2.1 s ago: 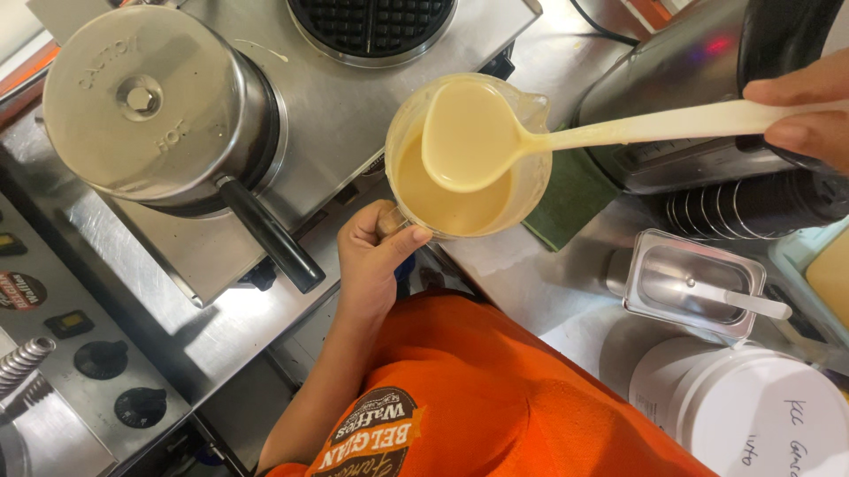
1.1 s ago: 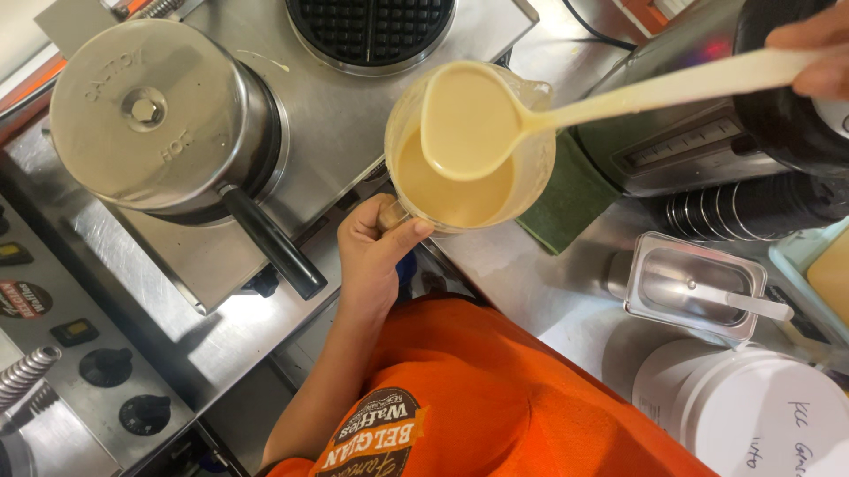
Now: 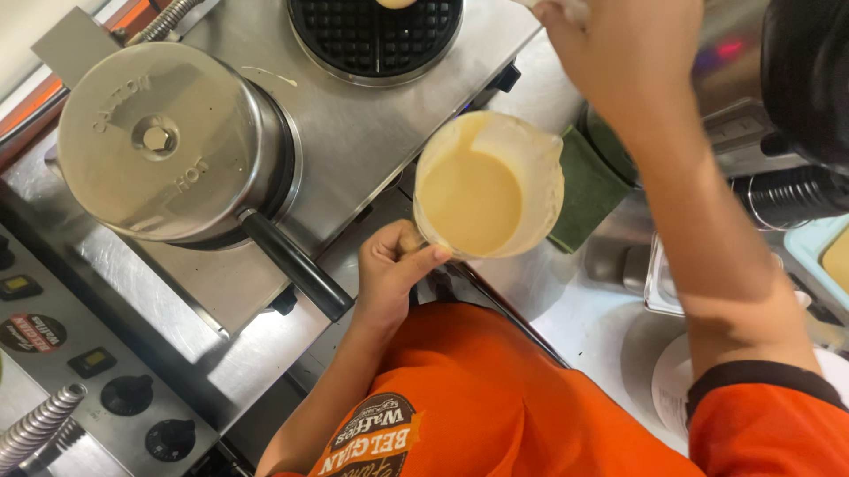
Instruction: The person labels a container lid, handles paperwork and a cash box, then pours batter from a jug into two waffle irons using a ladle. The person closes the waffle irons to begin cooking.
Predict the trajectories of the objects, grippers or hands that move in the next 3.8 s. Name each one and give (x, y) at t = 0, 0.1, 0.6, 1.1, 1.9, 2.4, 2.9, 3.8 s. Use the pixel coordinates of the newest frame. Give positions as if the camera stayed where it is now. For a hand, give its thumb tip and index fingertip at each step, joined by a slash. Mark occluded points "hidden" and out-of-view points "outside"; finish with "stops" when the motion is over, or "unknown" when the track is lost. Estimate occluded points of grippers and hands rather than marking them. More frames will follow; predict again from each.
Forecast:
clear plastic batter jug: (487, 184) (488, 192) (486, 208) (479, 222) (482, 227) stops
white plastic ladle: (513, 5) (521, 1) outside outside outside outside outside hidden
left hand: (443, 250)/(408, 262) (444, 254)/(408, 267) (442, 268)/(402, 277) (434, 278)/(397, 283) stops

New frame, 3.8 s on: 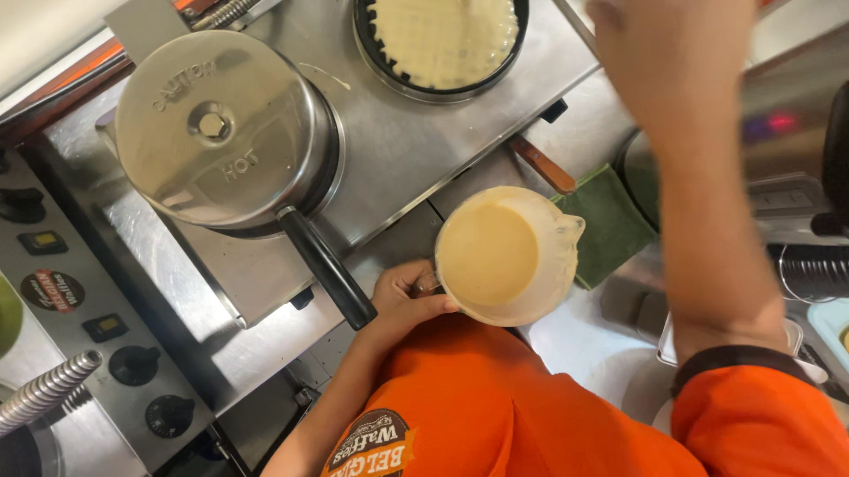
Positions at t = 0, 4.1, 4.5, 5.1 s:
white plastic ladle: hidden (454, 13) (458, 19) (465, 30)
right hand: (612, 23)/(619, 19) (536, 32)/(545, 41) unknown

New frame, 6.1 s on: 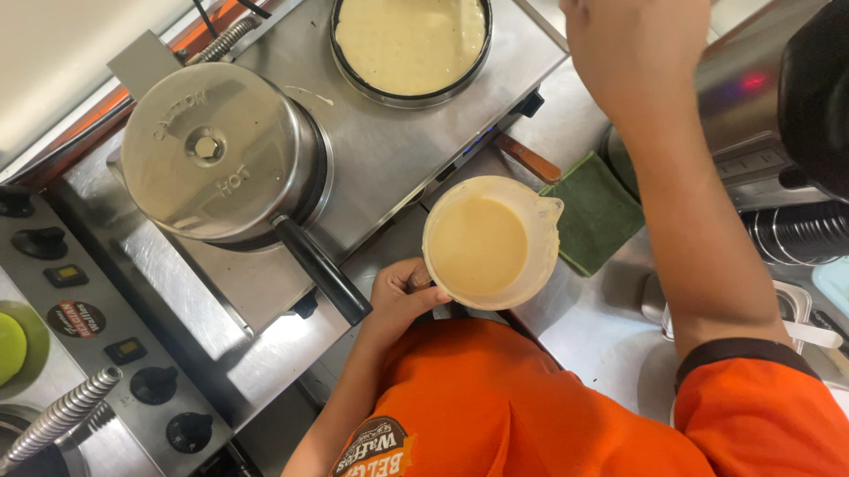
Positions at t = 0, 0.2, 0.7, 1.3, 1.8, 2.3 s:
white plastic ladle: (509, 8) (527, 3) (505, 1) outside outside (605, 11)
right hand: (589, 6)/(594, 10) (615, 62)/(616, 50) (579, 36)/(577, 22) (626, 36)/(622, 23) (638, 58)/(631, 39) (657, 64)/(655, 45)

